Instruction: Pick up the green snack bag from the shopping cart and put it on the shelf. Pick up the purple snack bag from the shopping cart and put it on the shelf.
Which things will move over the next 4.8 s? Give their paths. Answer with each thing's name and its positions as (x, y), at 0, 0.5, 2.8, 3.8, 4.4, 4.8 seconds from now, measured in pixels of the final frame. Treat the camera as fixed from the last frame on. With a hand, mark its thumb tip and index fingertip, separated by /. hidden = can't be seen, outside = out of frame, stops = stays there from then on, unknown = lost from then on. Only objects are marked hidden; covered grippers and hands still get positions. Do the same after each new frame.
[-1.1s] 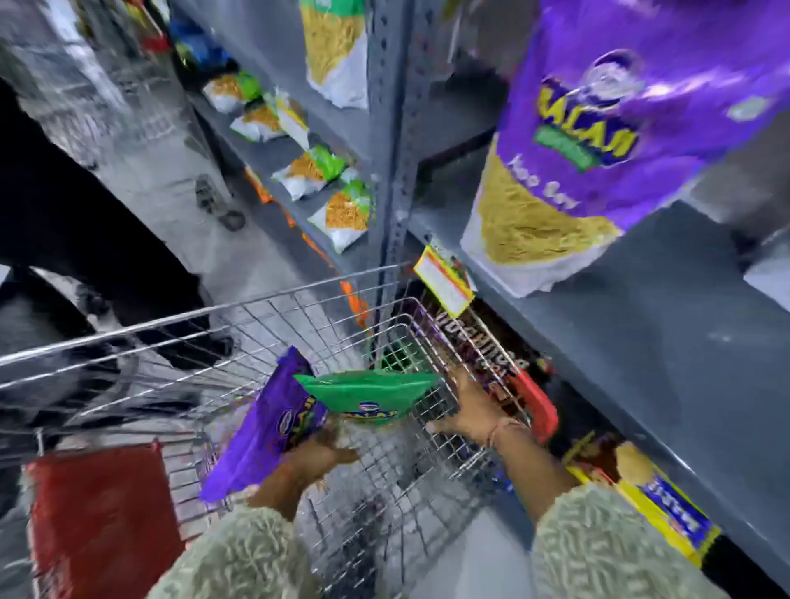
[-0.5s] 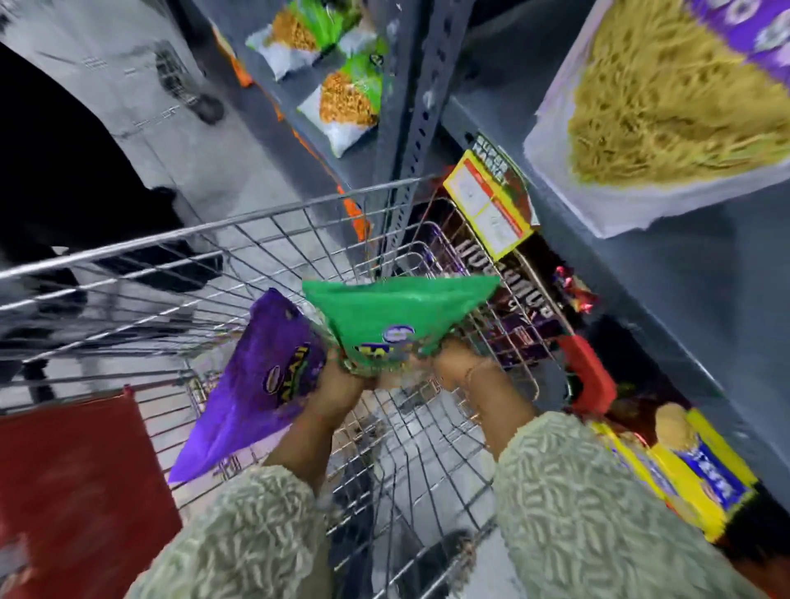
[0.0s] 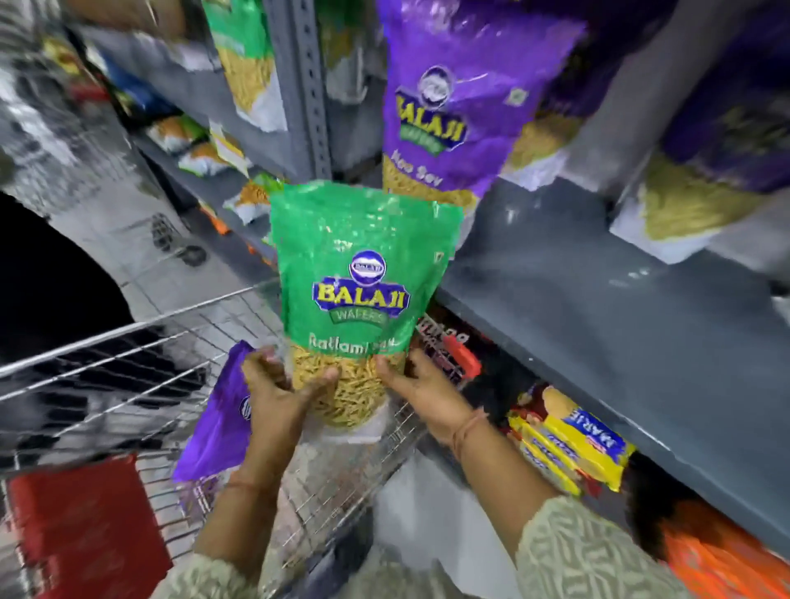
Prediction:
green Balaji Ratlami Sev bag: (355, 309) outside hidden outside stops
purple Balaji Aloo Sev bag: (225, 420) (225, 420) (254, 418) (636, 263) (730, 223) (717, 225)
left hand: (334, 377)/(290, 351) (683, 452)/(685, 323) (295, 444)/(284, 443) (540, 378)/(534, 319) (604, 289)/(646, 260) (568, 321)/(580, 275)
right hand: (366, 363)/(378, 350) (735, 453)/outside (300, 407)/(284, 384) (577, 379)/(616, 344) (644, 320)/(686, 308) (621, 346)/(666, 331)

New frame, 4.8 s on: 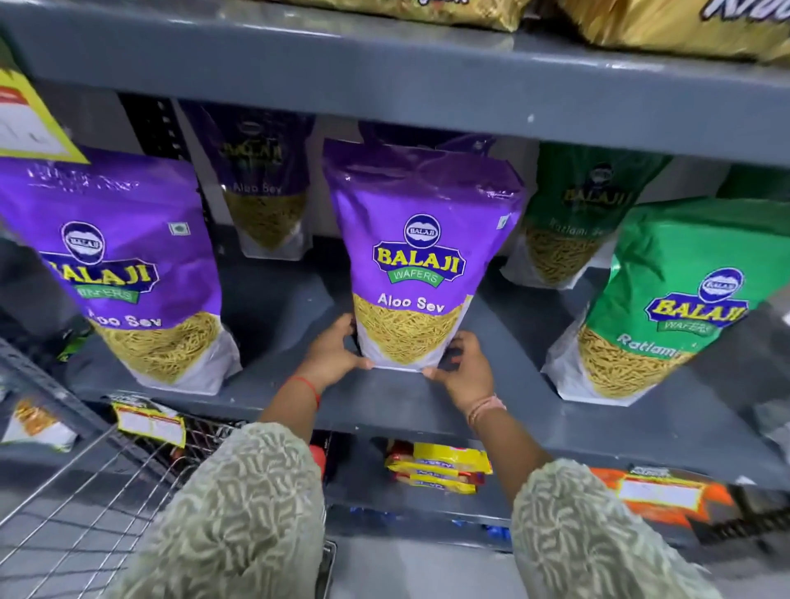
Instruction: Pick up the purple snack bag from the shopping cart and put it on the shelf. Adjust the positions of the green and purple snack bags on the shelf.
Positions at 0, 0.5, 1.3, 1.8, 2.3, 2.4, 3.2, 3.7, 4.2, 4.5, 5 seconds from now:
green Balaji Ratlami Sev bag: (676, 311) (676, 311) (676, 311) (676, 311) (660, 305) (658, 303) (664, 336) (657, 336) stops
purple Balaji Aloo Sev bag: (417, 259) (401, 291) (399, 292) (394, 302) stops
left hand: (373, 370)/(365, 323) (354, 410)/(342, 353) (351, 411)/(345, 359) (361, 419)/(349, 405) (575, 404)/(554, 355) (568, 399)/(554, 359) (576, 438)/(542, 384) (636, 491)/(609, 474) outside/(749, 412) outside/(741, 406) (715, 481)/(681, 452)
right hand: (419, 370)/(442, 341) (418, 410)/(435, 374) (411, 412)/(437, 377) (523, 440)/(560, 413) (626, 415)/(641, 358) (616, 405)/(630, 362) (632, 442)/(650, 392) (727, 478)/(764, 459) outside outside (744, 517)/(741, 483)

